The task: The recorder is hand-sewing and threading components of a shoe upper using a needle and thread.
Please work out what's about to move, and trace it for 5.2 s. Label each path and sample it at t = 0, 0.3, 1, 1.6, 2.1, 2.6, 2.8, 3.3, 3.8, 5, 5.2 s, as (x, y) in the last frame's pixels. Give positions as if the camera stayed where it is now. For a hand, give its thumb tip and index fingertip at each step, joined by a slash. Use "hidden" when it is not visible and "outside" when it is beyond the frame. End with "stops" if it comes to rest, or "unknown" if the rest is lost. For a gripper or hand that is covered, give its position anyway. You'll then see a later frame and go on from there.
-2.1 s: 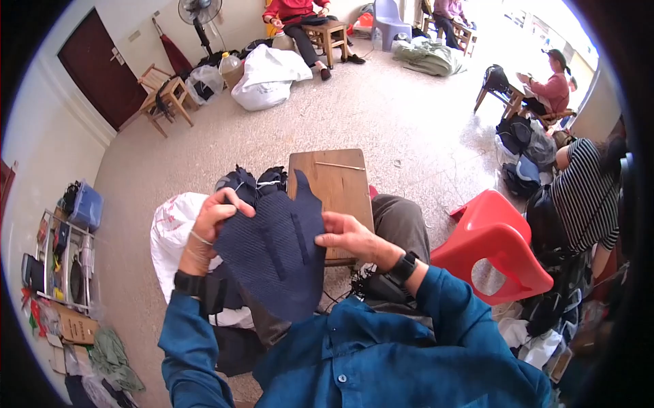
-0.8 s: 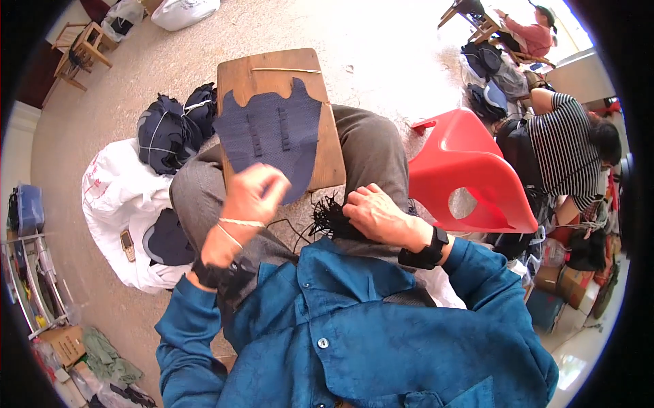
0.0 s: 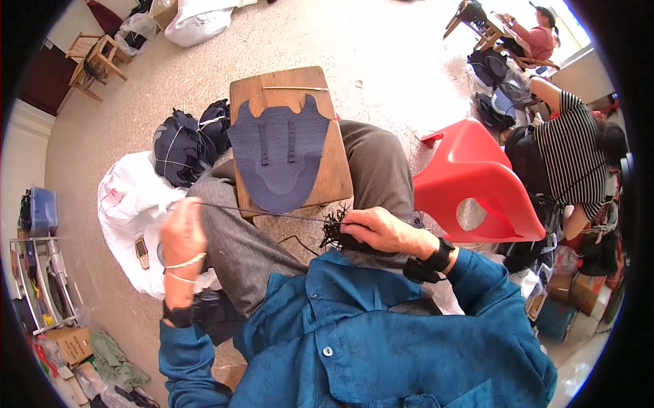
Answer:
single black cord: (261, 212) (273, 240) (295, 221) (301, 239) (295, 263) (293, 252) (290, 249) (296, 269) (322, 246) (312, 253) (313, 253)
left hand: (193, 205)/(197, 200) (155, 227)/(152, 224) (261, 241)/(264, 247) (268, 246)/(271, 239) (285, 247)/(281, 226) (266, 248)/(261, 224) (257, 250)/(263, 240) (292, 257)/(292, 255) (270, 249)/(275, 241) (296, 256)/(297, 251) (294, 258)/(296, 255)
right hand: (348, 233)/(346, 228) (352, 243)/(350, 239) (358, 194)/(343, 205) (330, 234)/(334, 240) (301, 263)/(302, 266) (300, 262)/(300, 269) (303, 259)/(302, 269) (299, 273)/(305, 278) (361, 222)/(348, 222) (320, 255)/(321, 249) (322, 257)/(323, 250)

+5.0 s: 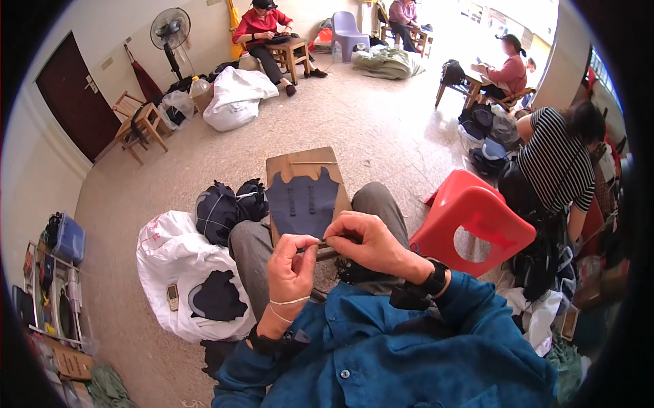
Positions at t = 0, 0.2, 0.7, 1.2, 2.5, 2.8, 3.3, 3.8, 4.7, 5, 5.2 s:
single black cord: (325, 242) (325, 242) (323, 245) (321, 249) (328, 251) (330, 253) (329, 255) (327, 257) (326, 252) (323, 254) (328, 254)
metal lacing needle: (320, 243) (320, 243) (318, 247) (316, 250) (325, 252) stops
left hand: (315, 246)/(315, 241) (313, 247)/(315, 244) (314, 250)/(314, 248) (312, 253)/(312, 250) (317, 253)/(322, 253) stops
right hand: (329, 241)/(330, 238) (331, 243)/(332, 240) (332, 245)/(334, 242) (329, 249)/(329, 247) (335, 251)/(332, 247) (337, 253)/(338, 248) (335, 256)/(334, 254) (333, 256)/(333, 254) (336, 253)/(332, 246) (330, 256)/(327, 248) (336, 257)/(335, 252)

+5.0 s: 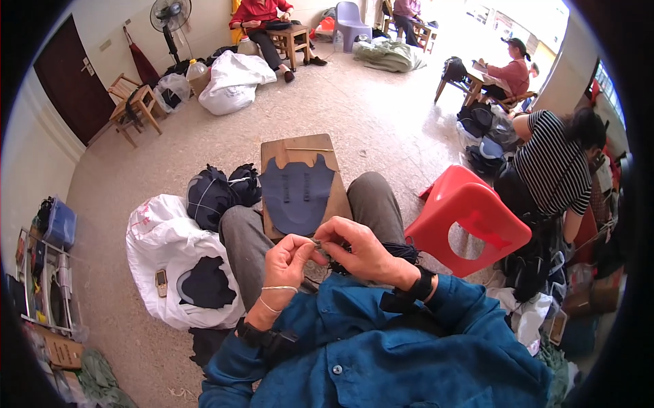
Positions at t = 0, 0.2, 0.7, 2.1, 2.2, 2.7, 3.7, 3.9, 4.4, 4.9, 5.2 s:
single black cord: (318, 243) (323, 243) (322, 247) (323, 246) (322, 246) (321, 248) (340, 218) (342, 224) (323, 229) (341, 248) (318, 227)
metal lacing needle: (318, 243) (318, 244) hidden (318, 247) (318, 247) (352, 216) (414, 158) (445, 183) (323, 202) (325, 204) (314, 223)
left hand: (311, 241)/(316, 243) (311, 242)/(314, 245) (312, 246)/(315, 249) (310, 245)/(313, 248) (311, 245)/(314, 248) (314, 247)/(316, 251) (256, 221)/(269, 228) (235, 217)/(252, 226) (331, 232)/(338, 250) (330, 244)/(337, 255) (290, 231)/(295, 218)
right hand: (326, 245)/(322, 237) (331, 246)/(330, 242) (329, 248)/(329, 244) (329, 246)/(329, 245) (329, 246)/(328, 246) (327, 250)/(328, 250) (415, 179)/(408, 170) (448, 189)/(447, 183) (331, 214)/(320, 221) (335, 213)/(332, 220) (323, 235)/(324, 240)

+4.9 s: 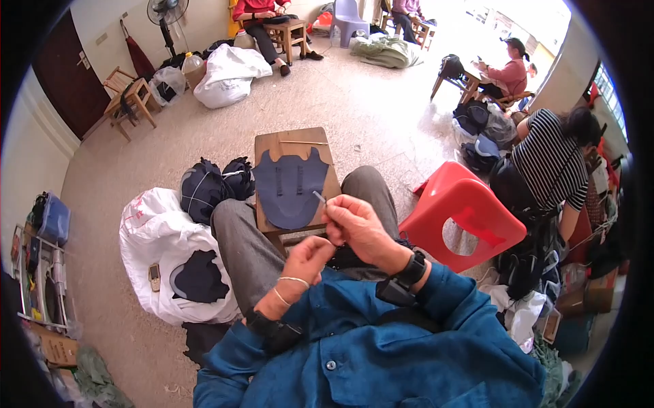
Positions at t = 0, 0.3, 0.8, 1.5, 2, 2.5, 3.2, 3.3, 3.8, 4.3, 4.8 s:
single black cord: (334, 242) (311, 220) (305, 236) (307, 228) (308, 231) (309, 232) (309, 233) (309, 233) (309, 234) (310, 236) (309, 239)
metal lacing needle: (319, 197) (307, 216) (309, 212) (312, 206) (309, 211) (309, 211) (309, 213) stops
left hand: (323, 238)/(331, 249) (283, 223)/(288, 211) (299, 219)/(300, 202) (298, 232)/(297, 228) (302, 236)/(300, 232) (301, 236)/(300, 232) (300, 236)/(301, 235) (300, 236)/(301, 235) (301, 239)/(301, 237) (302, 238)/(301, 237) (300, 238)/(305, 242)
right hand: (329, 206)/(326, 212) (316, 229)/(317, 233) (303, 233)/(302, 239) (315, 226)/(314, 226) (313, 233)/(313, 230) (315, 233)/(316, 231) (315, 235)/(315, 234) stops

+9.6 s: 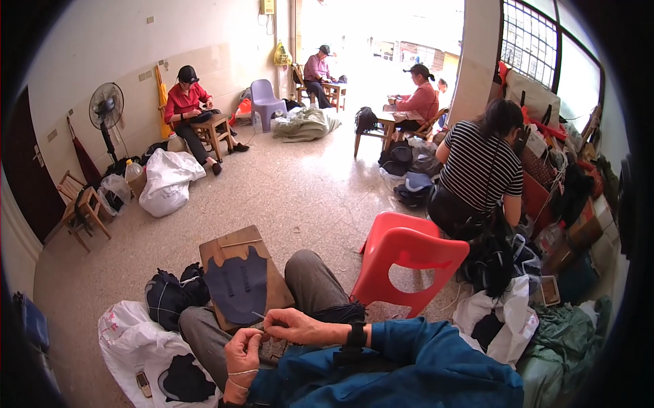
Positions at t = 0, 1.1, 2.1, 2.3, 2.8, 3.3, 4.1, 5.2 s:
single black cord: (265, 335) (256, 316) (256, 323) (259, 324) (266, 323) (258, 328) stops
metal lacing needle: (259, 315) hidden (249, 277) (237, 291) (245, 307) (243, 306) (255, 286) (254, 293)
metal lacing needle: hidden (231, 316) (228, 292) (230, 295) (231, 296) (231, 297) (233, 297) hidden
left hand: (259, 333)/(261, 333) (219, 309)/(221, 308) (226, 295)/(226, 292) (226, 297)/(226, 295) (226, 300)/(226, 298) (228, 301)/(226, 299) (228, 300)/(226, 298) (250, 300)/(245, 289)
right hand: (267, 330)/(268, 332) (271, 290)/(268, 294) (256, 276)/(255, 276) (247, 289)/(247, 287) (253, 303)/(253, 301) (251, 302)/(252, 301) (262, 282)/(263, 283) (261, 289)/(266, 291)

